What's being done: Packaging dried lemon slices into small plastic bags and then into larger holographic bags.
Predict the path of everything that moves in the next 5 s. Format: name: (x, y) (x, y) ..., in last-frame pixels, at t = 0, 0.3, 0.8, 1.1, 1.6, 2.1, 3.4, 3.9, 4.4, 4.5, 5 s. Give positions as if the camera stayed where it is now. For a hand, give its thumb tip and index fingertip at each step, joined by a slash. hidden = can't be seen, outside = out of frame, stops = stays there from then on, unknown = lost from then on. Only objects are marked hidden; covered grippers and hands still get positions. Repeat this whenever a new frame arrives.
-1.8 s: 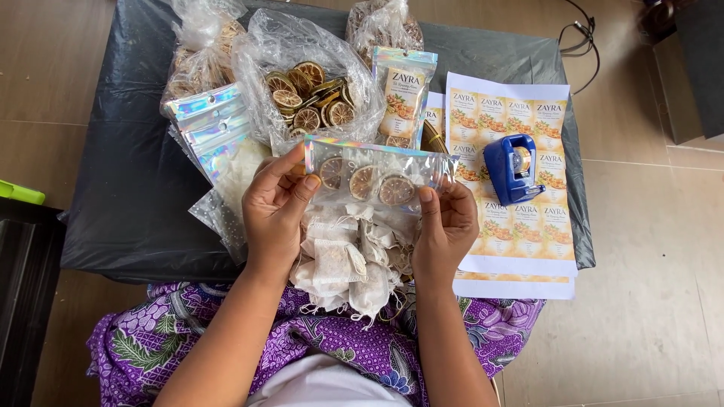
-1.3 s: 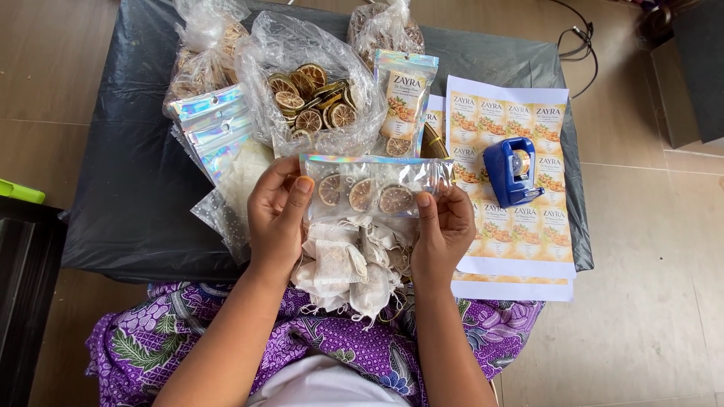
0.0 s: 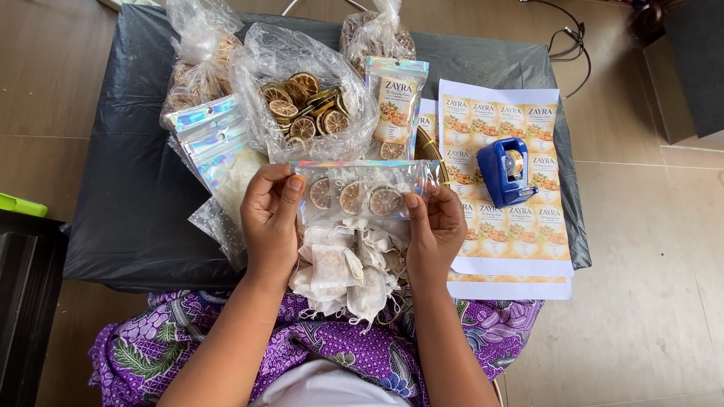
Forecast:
left hand: (299, 179)/(298, 173) (296, 179)/(291, 183) (284, 178)/(283, 180) (287, 176)/(286, 175) (304, 185)/(300, 171) (297, 187)/(291, 179) (291, 182)/(287, 184) (291, 181)/(287, 184) (300, 189)/(291, 176) (300, 187)/(291, 176) (292, 184)/(291, 176)
right hand: (409, 194)/(421, 192) (406, 194)/(417, 191) (396, 200)/(411, 194) (395, 200)/(410, 193) (410, 195)/(423, 192) (407, 198)/(421, 190) stops

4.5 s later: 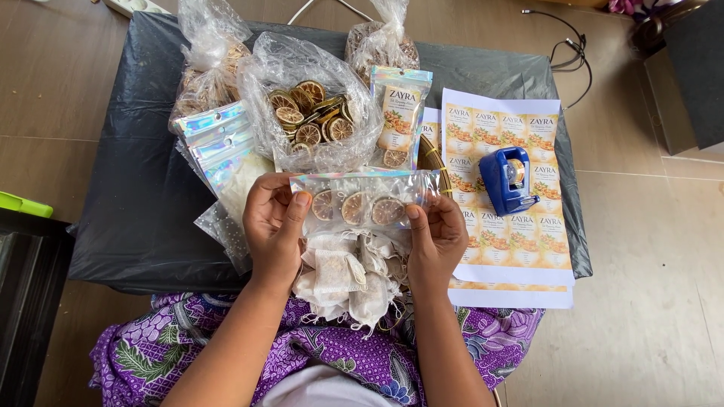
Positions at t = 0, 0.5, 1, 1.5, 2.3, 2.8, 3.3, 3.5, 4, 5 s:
holographic pouch with three dried lemon slices: (363, 203) (363, 204) (363, 204) (365, 199) (378, 180) (363, 208) (368, 210) (377, 208) (373, 195) (361, 171)
left hand: (306, 193)/(297, 182) (299, 189)/(297, 181) (303, 191)/(298, 178) (305, 196)/(294, 182) (360, 226)/(340, 183) (359, 201)/(360, 180) (375, 221)/(371, 186) (387, 241)/(372, 206) (380, 232)/(369, 223) (318, 188)/(324, 174)
right hand: (410, 206)/(423, 200) (409, 205)/(422, 202) (412, 206)/(424, 201) (418, 193)/(432, 187) (405, 167)/(420, 147) (378, 203)/(389, 175) (389, 202)/(400, 187) (407, 198)/(417, 181) (375, 208)/(396, 187) (363, 206)/(379, 192)

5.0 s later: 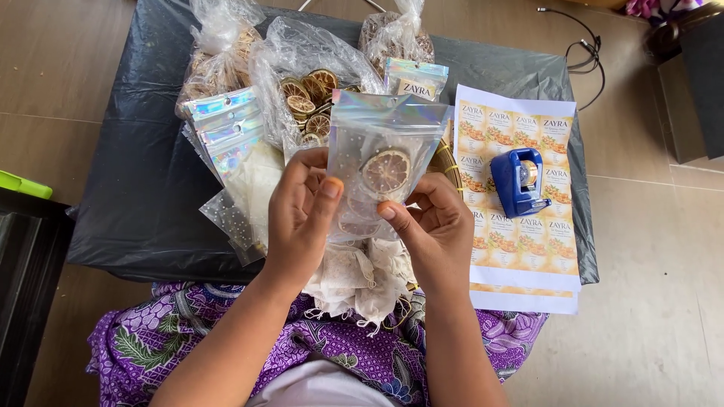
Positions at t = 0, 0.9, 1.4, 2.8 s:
holographic pouch with three dried lemon slices: (379, 166) (336, 147) (304, 134) (327, 143)
left hand: (335, 182)/(340, 168) (292, 156)/(291, 172) (266, 134)/(264, 140) (287, 202)/(286, 146)
right hand: (378, 203)/(395, 188) (393, 197)/(399, 177) (438, 189)/(440, 171) (315, 237)/(311, 205)

